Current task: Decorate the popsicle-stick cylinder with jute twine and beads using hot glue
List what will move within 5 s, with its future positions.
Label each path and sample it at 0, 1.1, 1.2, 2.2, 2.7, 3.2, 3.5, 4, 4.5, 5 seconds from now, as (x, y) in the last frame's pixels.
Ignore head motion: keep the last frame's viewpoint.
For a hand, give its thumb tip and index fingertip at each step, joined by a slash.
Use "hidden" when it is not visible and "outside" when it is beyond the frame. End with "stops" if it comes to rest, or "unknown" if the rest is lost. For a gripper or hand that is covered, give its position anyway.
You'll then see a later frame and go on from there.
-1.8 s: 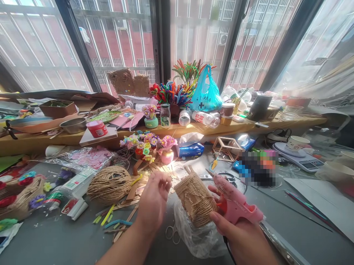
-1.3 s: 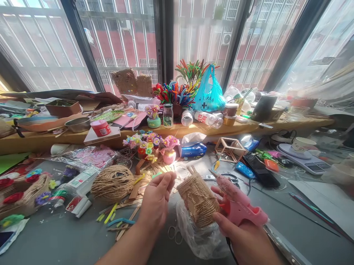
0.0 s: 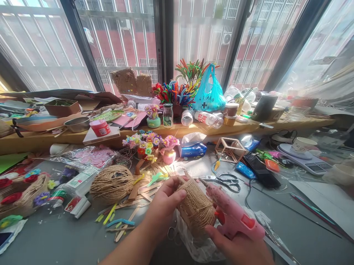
twine-wrapped popsicle-stick cylinder: (196, 207) (194, 203) (195, 203) (192, 211) (194, 209) (195, 216) stops
pink hot glue gun: (234, 213) (233, 208) (235, 206) (231, 212) (229, 215) (233, 219) (224, 216) stops
left hand: (187, 192)/(187, 182) (170, 175)/(176, 169) (169, 174)/(172, 174) (185, 191)/(183, 189) (182, 181)/(186, 185) (185, 183)/(187, 190) stops
right hand: (205, 224)/(208, 191) (208, 218)/(210, 187) (211, 215)/(213, 184) unknown

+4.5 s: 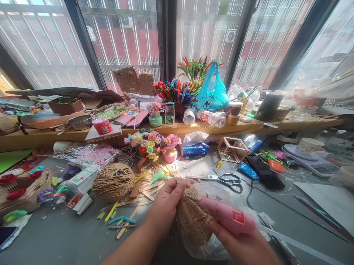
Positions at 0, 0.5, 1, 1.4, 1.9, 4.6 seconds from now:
twine-wrapped popsicle-stick cylinder: (194, 216) (195, 217) (194, 211) (195, 203) (196, 200) (198, 198)
pink hot glue gun: (227, 216) (227, 216) (232, 209) (230, 207) (237, 209) (237, 210)
left hand: (187, 182)/(189, 189) (187, 183)/(189, 190) (181, 180)/(185, 185) (178, 183)/(183, 183) (166, 172)/(171, 172) (190, 198)/(188, 174)
right hand: (206, 219)/(198, 202) (208, 217)/(200, 203) (213, 209)/(206, 197) (206, 217)/(205, 186) (209, 216)/(211, 185) (209, 215)/(212, 185)

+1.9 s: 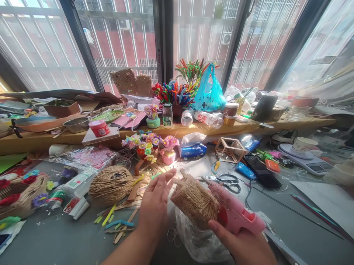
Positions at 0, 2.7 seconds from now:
left hand: (164, 174)/(169, 174) (188, 199)/(186, 175)

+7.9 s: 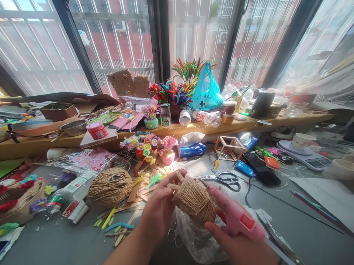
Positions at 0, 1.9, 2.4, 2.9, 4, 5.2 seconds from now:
pink hot glue gun: (234, 213) (233, 216) (234, 217) (236, 217) (238, 217) (237, 221)
left hand: (175, 189)/(184, 174) (185, 189)/(179, 186) (159, 172)/(163, 171) (182, 188)/(177, 180) (151, 167)/(154, 174) (186, 192)/(186, 187)

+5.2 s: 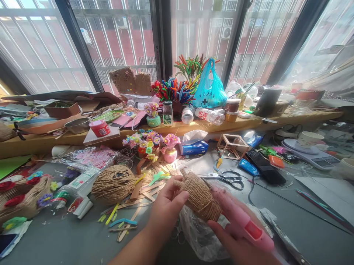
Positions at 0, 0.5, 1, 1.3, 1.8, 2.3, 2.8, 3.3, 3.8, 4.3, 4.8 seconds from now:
twine-wrapped popsicle-stick cylinder: (200, 197) (198, 199) (202, 193) (204, 191) (192, 186) (206, 193) (208, 193) (196, 184) (184, 174) (198, 187) (200, 190)
pink hot glue gun: (241, 219) (238, 225) (245, 207) (245, 200) (251, 201) (246, 201) (249, 200) (252, 201) (240, 212) (238, 202) (244, 200)
left hand: (188, 190)/(189, 185) (185, 187)/(186, 181) (167, 181)/(183, 177) (207, 214)/(203, 182) (197, 194)/(189, 178) (213, 220)/(204, 182) (203, 204)/(199, 183) (204, 205)/(187, 172) (194, 186)/(183, 171) (204, 206)/(202, 182) (200, 204)/(211, 188)
right hand: (211, 218)/(213, 193) (208, 222)/(210, 197) (216, 207)/(219, 181) (226, 203)/(224, 177) (230, 198)/(227, 182) (219, 201)/(224, 176) (227, 196)/(231, 175) (230, 196)/(223, 192) (221, 206)/(214, 212) (213, 204)/(218, 177) (221, 197)/(226, 176)

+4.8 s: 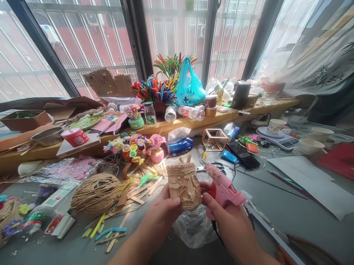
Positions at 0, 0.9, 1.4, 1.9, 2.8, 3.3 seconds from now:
twine-wrapped popsicle-stick cylinder: (184, 186) (176, 179) (176, 181) (176, 180) (175, 179) (166, 174)
pink hot glue gun: (223, 188) (225, 194) (218, 198) (215, 200) (215, 202) (235, 202)
left hand: (182, 200)/(193, 182) (170, 190)/(176, 175) (172, 191)/(178, 175) (174, 195)/(178, 175) (173, 195)/(177, 176) (169, 188)/(159, 170)
right hand: (203, 189)/(209, 169) (208, 194)/(202, 191) (200, 199)/(197, 212) (199, 204)/(196, 217) (198, 204)/(197, 220) (210, 196)/(207, 185)

